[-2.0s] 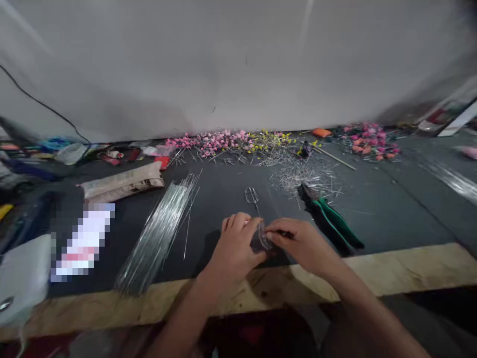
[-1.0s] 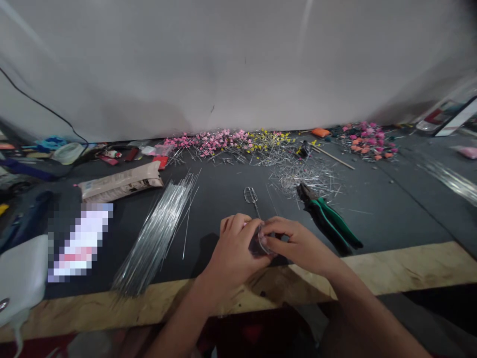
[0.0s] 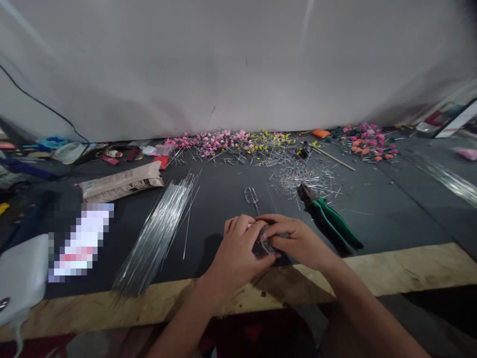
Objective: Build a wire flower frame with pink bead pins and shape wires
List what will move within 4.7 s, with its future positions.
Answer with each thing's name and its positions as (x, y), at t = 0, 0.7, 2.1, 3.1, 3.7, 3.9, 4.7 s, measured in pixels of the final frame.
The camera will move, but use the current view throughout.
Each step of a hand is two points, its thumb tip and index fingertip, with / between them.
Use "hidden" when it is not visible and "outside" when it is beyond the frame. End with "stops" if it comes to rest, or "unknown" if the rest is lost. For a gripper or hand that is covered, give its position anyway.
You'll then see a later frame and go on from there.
small clear zip bag of pink beads: (262, 242) (254, 233) (258, 241) (260, 228) (245, 244) (227, 176) (232, 158)
left hand: (276, 256)/(269, 233) (269, 242)/(258, 223) (259, 229)/(259, 235) (241, 215)/(243, 213) (216, 209)/(218, 212) (198, 207)/(199, 206) (180, 209)/(164, 199)
right hand: (272, 239)/(262, 245) (266, 244)/(264, 228) (265, 229)/(265, 232) (272, 218)/(272, 221) (251, 235)/(251, 237) (241, 202)/(241, 194) (252, 236)/(250, 232)

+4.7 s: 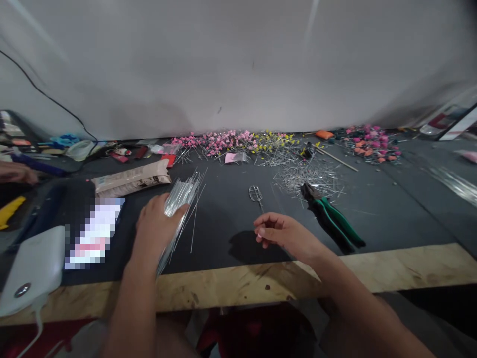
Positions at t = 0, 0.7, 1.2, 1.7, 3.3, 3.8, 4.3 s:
smartphone in dark patterned case: (95, 233) (100, 226) (97, 229) hidden hidden hidden (124, 220)
left hand: (188, 204)/(172, 195) (135, 214)/(103, 210) (120, 216)/(86, 212) unknown
right hand: (258, 230)/(255, 226) (265, 230)/(262, 225) (263, 225)/(258, 228) (245, 269)/(231, 238) (284, 209)/(280, 207) (288, 207)/(286, 214) (284, 215)/(281, 218)

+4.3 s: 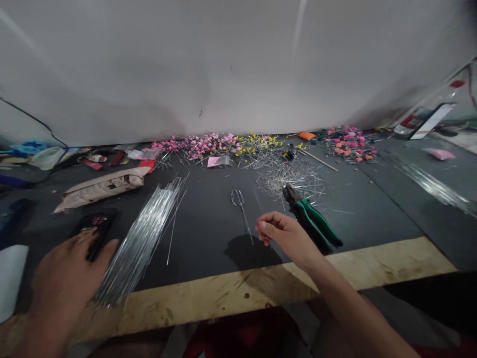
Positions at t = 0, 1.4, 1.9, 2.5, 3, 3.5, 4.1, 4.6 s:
smartphone in dark patterned case: (89, 237) (74, 250) stops
wire flower frame with stem: (238, 199) (238, 199) (238, 199) (238, 199) (238, 199) (234, 205) (231, 209) (231, 209)
small pink bead: hidden hidden hidden (252, 233) (229, 216) (229, 219) (240, 223) (240, 227)
left hand: (115, 241)/(104, 237) (245, 286)/(261, 269) unknown
right hand: (260, 222)/(259, 225) (253, 214)/(255, 218) (255, 215)/(256, 217) (255, 237)/(255, 220) (253, 223)/(253, 220) (241, 230)/(237, 215) (242, 224)/(240, 232) (242, 225)/(241, 232)

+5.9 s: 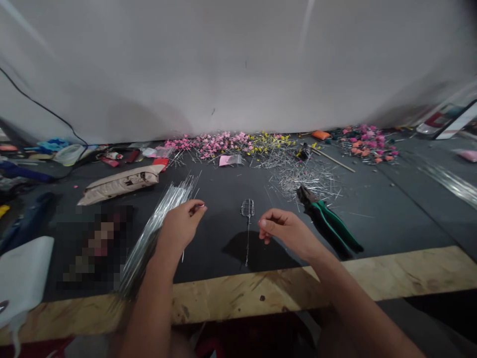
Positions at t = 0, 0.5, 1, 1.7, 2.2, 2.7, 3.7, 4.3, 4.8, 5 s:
left hand: (206, 208)/(205, 207) (217, 218)/(217, 218) (235, 223)/(240, 218) (244, 222)/(249, 224) (216, 212)/(218, 213) (217, 212)/(219, 212) (224, 212)/(229, 207) (254, 222)/(259, 223) (247, 211)/(248, 213) (248, 211)/(249, 212)
right hand: (260, 222)/(262, 229) (258, 225)/(256, 228) (255, 227)/(254, 235) (258, 224)/(258, 231) (260, 223)/(256, 221) (261, 224)/(258, 223) (257, 226)/(255, 221) (258, 217)/(256, 213) (257, 211)/(257, 205) (258, 211)/(258, 203)

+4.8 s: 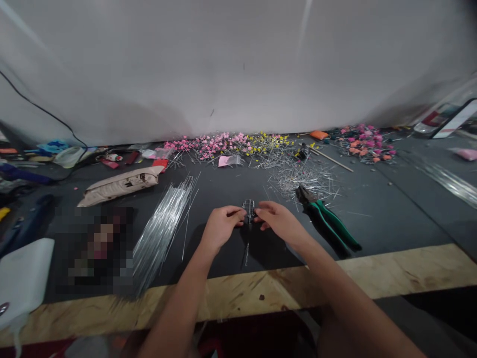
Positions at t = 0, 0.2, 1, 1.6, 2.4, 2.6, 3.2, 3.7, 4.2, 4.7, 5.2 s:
wire flower frame with stem: (249, 210) (250, 209) (259, 213) (254, 213) (255, 213) (254, 213) (254, 213) (253, 213) (255, 214) (256, 210) (256, 210)
left hand: (246, 211)/(247, 213) (247, 212)/(248, 212) (251, 226)/(250, 222) (254, 227)/(256, 227) (251, 225)/(244, 219) (256, 225)/(254, 223) (255, 225)/(258, 227) (255, 225)/(257, 228) (257, 226)/(259, 229) (259, 227)/(261, 221) (257, 226)/(256, 218)
right hand: (256, 211)/(256, 205) (256, 211)/(257, 203) (263, 214)/(261, 217) (257, 219)/(257, 221) (258, 217)/(259, 218) (259, 218)/(258, 217) (259, 218)/(257, 218) (258, 218)/(255, 217) (258, 211)/(256, 215) (259, 206)/(258, 209) (259, 204)/(257, 206)

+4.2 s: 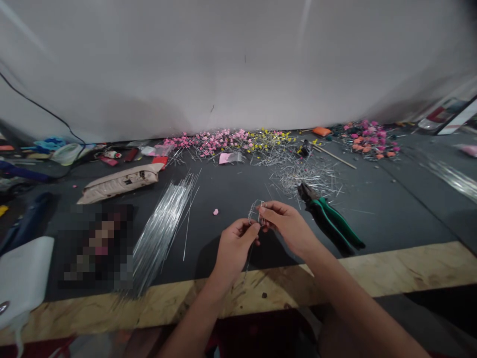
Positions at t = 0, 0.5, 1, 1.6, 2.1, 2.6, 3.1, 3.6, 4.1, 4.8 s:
small pink bead: (215, 212) (215, 212) (215, 212) (215, 213) hidden hidden hidden (255, 233) (251, 218) (253, 230)
left hand: (259, 224)/(262, 227) (262, 225)/(263, 219) (259, 224)/(259, 216) (218, 215)/(221, 210) (219, 215)/(221, 216) (255, 234)/(259, 228) (254, 236)/(258, 232) (254, 238)/(257, 236) (250, 220)/(250, 217) (251, 231)/(256, 225)
right hand: (260, 209)/(259, 212) (261, 203)/(260, 207) (261, 202)/(259, 204) (251, 213)/(255, 213) (254, 210)/(256, 210) (255, 228)/(255, 232) (257, 230)/(257, 237) (259, 230)/(259, 240) (274, 222)/(272, 221) (270, 228)/(264, 230)

